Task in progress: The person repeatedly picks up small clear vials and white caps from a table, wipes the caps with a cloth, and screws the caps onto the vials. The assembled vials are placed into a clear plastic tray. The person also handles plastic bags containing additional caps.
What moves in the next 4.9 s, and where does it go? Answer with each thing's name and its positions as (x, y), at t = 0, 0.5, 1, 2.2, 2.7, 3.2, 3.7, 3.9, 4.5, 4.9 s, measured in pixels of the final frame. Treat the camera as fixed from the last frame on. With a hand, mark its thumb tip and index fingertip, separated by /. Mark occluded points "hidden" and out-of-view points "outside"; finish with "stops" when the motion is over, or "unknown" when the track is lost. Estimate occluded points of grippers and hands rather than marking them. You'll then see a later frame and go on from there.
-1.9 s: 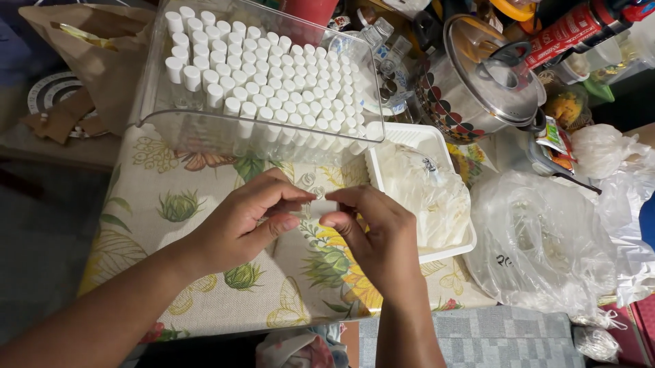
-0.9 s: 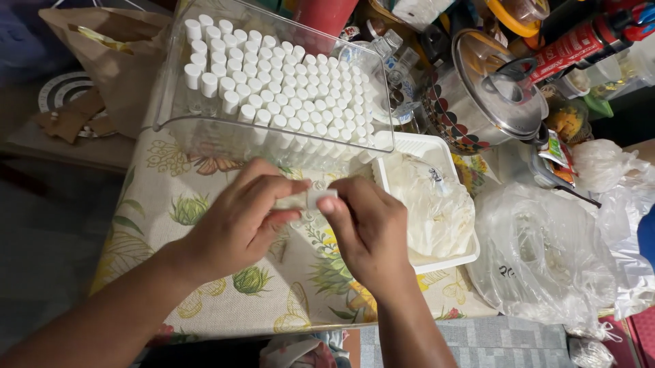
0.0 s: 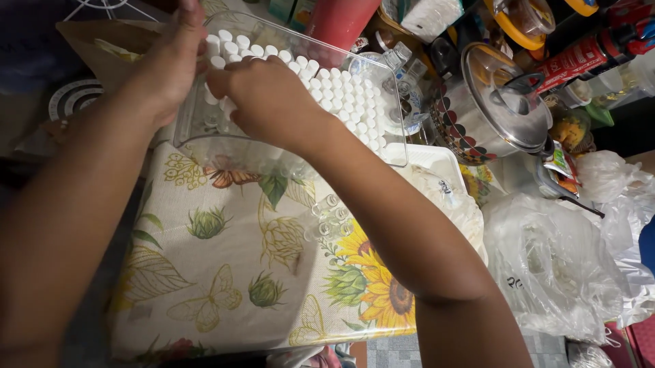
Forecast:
tie-dye cloth: (312, 358) (312, 358) (312, 358) outside (371, 358) (356, 344) (351, 342) (352, 336) (341, 343) (350, 363)
white cap: hidden hidden hidden hidden hidden (421, 268) (417, 269) (433, 286) (414, 325) (414, 287)
left hand: (182, 6)/(212, 15) (193, 19)/(197, 6) (311, 139)/(294, 110) outside (381, 337)/(398, 335) (366, 291)/(381, 299) (357, 314)/(377, 290) (367, 301)/(373, 280) (367, 309)/(367, 295) (368, 323)/(378, 342)
right hand: (238, 117)/(220, 94) (275, 115)/(275, 75) (462, 241)/(457, 233) (443, 233)/(446, 216) (476, 231)/(492, 209) (411, 268)/(402, 239) (400, 271)/(406, 258) (422, 282)/(418, 266) (389, 320)/(392, 309) (395, 286)/(407, 265)

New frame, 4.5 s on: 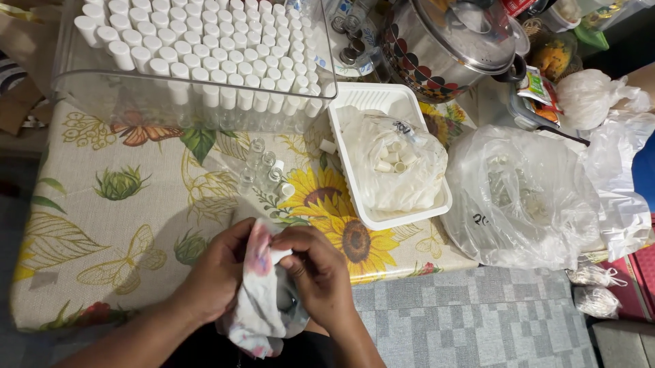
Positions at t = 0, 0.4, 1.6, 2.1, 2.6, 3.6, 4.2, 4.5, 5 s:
tie-dye cloth: (261, 293) (267, 312) (258, 312) (254, 296) (251, 297) (247, 300) (256, 292) (268, 299) (270, 293)
white cap: (279, 255) (291, 217) (275, 217) stops
white cap: (287, 190) (287, 190) (281, 281) (292, 210) (303, 209) (289, 211) stops
white cap: (278, 166) (278, 166) (278, 166) (278, 166) (278, 166) (299, 183) (320, 237) (301, 250) (294, 244)
left hand: (270, 253)/(274, 240) (268, 267)/(283, 284) (273, 285)/(276, 262) (243, 297)/(265, 259) (227, 280)/(255, 256) (231, 272)/(255, 260) (242, 269)/(245, 246) (275, 279)/(291, 257) (255, 278)/(240, 247)
right hand: (282, 259)/(282, 246) (291, 225)/(299, 200) (273, 295)/(274, 266) (300, 221)/(307, 212) (304, 219)/(299, 202) (295, 191)/(296, 177) (326, 244)/(330, 222) (301, 265)/(304, 242) (292, 258)/(299, 234)

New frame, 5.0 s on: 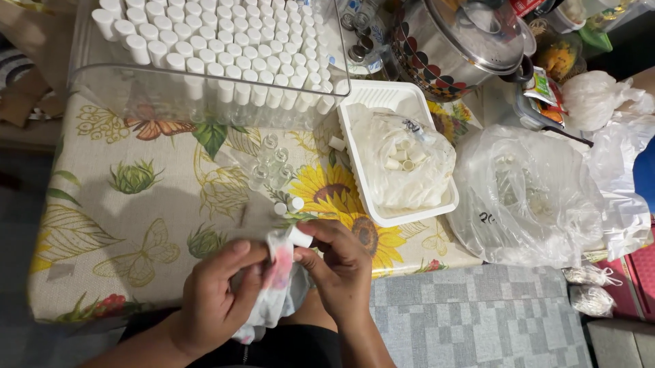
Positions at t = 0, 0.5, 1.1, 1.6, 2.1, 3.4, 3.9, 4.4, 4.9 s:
tie-dye cloth: (274, 286) (258, 287) (260, 290) (244, 304) (271, 289) (224, 299) stops
white cap: (300, 237) (304, 249) (292, 216) stops
white cap: (337, 143) (337, 143) (337, 143) (325, 196) (316, 242) (255, 167) (269, 155) (276, 167) (240, 135)
small clear vial: (259, 177) (259, 177) (259, 177) (259, 177) (259, 177) (232, 178) (243, 171) (236, 178) (197, 138)
left hand: (258, 271)/(244, 238) (258, 236)/(248, 218) (255, 267)/(271, 253) (221, 272)/(266, 288) (274, 282)/(288, 262) (258, 193)/(253, 169) (256, 193)/(253, 174) (254, 194)/(246, 176) (228, 154)/(216, 121)
right hand: (296, 251)/(304, 227) (300, 263)/(307, 241) (312, 225)/(315, 204) (329, 154)/(328, 138) (323, 250)/(328, 230) (271, 177)/(266, 160) (271, 166)/(276, 136) (285, 151)/(287, 163) (222, 147)/(232, 111)

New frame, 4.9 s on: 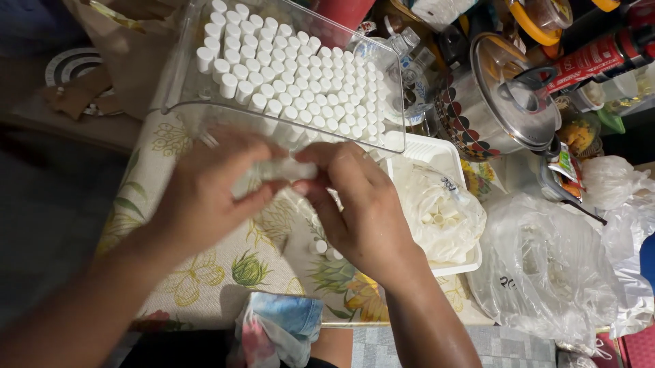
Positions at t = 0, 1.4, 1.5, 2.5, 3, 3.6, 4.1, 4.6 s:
white cap: (319, 246) (319, 246) (318, 243) (340, 194) (340, 197) (315, 147) hidden hidden
white cap: (300, 170) (190, 84) (190, 84) (190, 84) (190, 84) (190, 84) (188, 112) (169, 104)
small clear vial: (268, 172) hidden hidden (194, 106) (194, 106) (194, 106) (190, 131) (191, 128)
small clear vial: hidden (311, 192) (311, 192) (312, 198) (312, 205) (283, 151) hidden hidden
left hand: (285, 186)/(282, 157) (202, 92)/(190, 87) (243, 137)/(238, 127) (305, 211)/(309, 188) (307, 222)/(310, 199) (267, 169)/(265, 136) (185, 118)/(178, 94) (188, 121)/(182, 90)
right hand: (293, 184)/(308, 153) (330, 250)/(326, 235) (326, 256)/(320, 234) (348, 200)/(347, 184) (357, 197)/(347, 209) (319, 154)/(325, 139) (220, 130)/(202, 108) (213, 118)/(221, 89)

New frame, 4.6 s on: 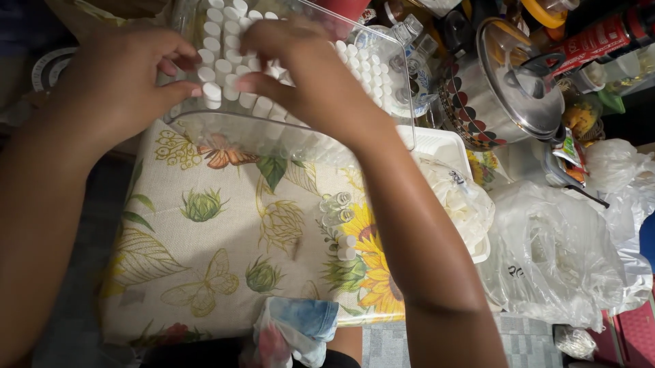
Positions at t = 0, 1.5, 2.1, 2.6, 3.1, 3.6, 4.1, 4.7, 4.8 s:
white cap: (351, 241) (382, 192) (378, 192) (386, 189) (341, 90) hidden hidden hidden hidden
white cap: (212, 94) (212, 94) (212, 94) (212, 94) (207, 88) (203, 82) (246, 101) hidden hidden
small clear vial: (216, 114) (216, 114) (216, 114) (216, 114) (218, 109) (219, 106) (246, 123) hidden hidden
small clear vial: (327, 204) (349, 192) (349, 192) (350, 188) (299, 91) hidden hidden hidden hidden
left hand: (201, 92)/(195, 56) (347, 204)/(355, 180) (345, 206)/(353, 182) (348, 205)/(359, 173) (286, 134)/(292, 65) (199, 94)/(194, 73) (237, 108)/(241, 94) (227, 50)/(236, 53) (221, 45)/(227, 38)
right hand: (234, 90)/(244, 56) (386, 192)/(385, 186) (392, 178)/(375, 193) (388, 185)/(381, 189) (335, 89)/(340, 77) (287, 109)/(269, 98) (277, 102)/(263, 101) (380, 145)/(383, 130) (388, 200)/(387, 188)

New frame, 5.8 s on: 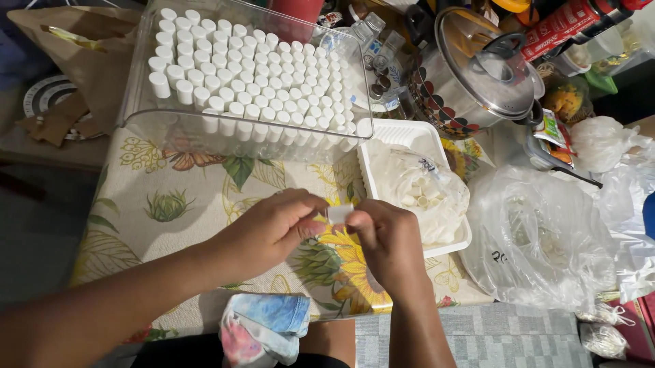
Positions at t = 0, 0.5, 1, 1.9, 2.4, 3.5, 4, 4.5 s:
white cap: (340, 214) (332, 203) (275, 105) hidden hidden hidden hidden hidden
small clear vial: (317, 217) (308, 204) (243, 116) hidden hidden hidden hidden hidden
large plastic bag of vials: (537, 237) (537, 237) (537, 237) (537, 237) (537, 237) (558, 288) (562, 305) (575, 286)
left hand: (321, 226)/(326, 211) (313, 217)/(314, 197) (255, 156)/(236, 86) (169, 88)/(169, 110) (179, 107)/(186, 109) (546, 278)/(537, 271) unknown
right hand: (346, 209)/(351, 215) (344, 209)/(348, 199) (296, 110)/(302, 103) (207, 122)/(184, 114) (174, 114)/(153, 100) (502, 256)/(509, 252) (487, 264)/(496, 252) (473, 247)/(485, 229)

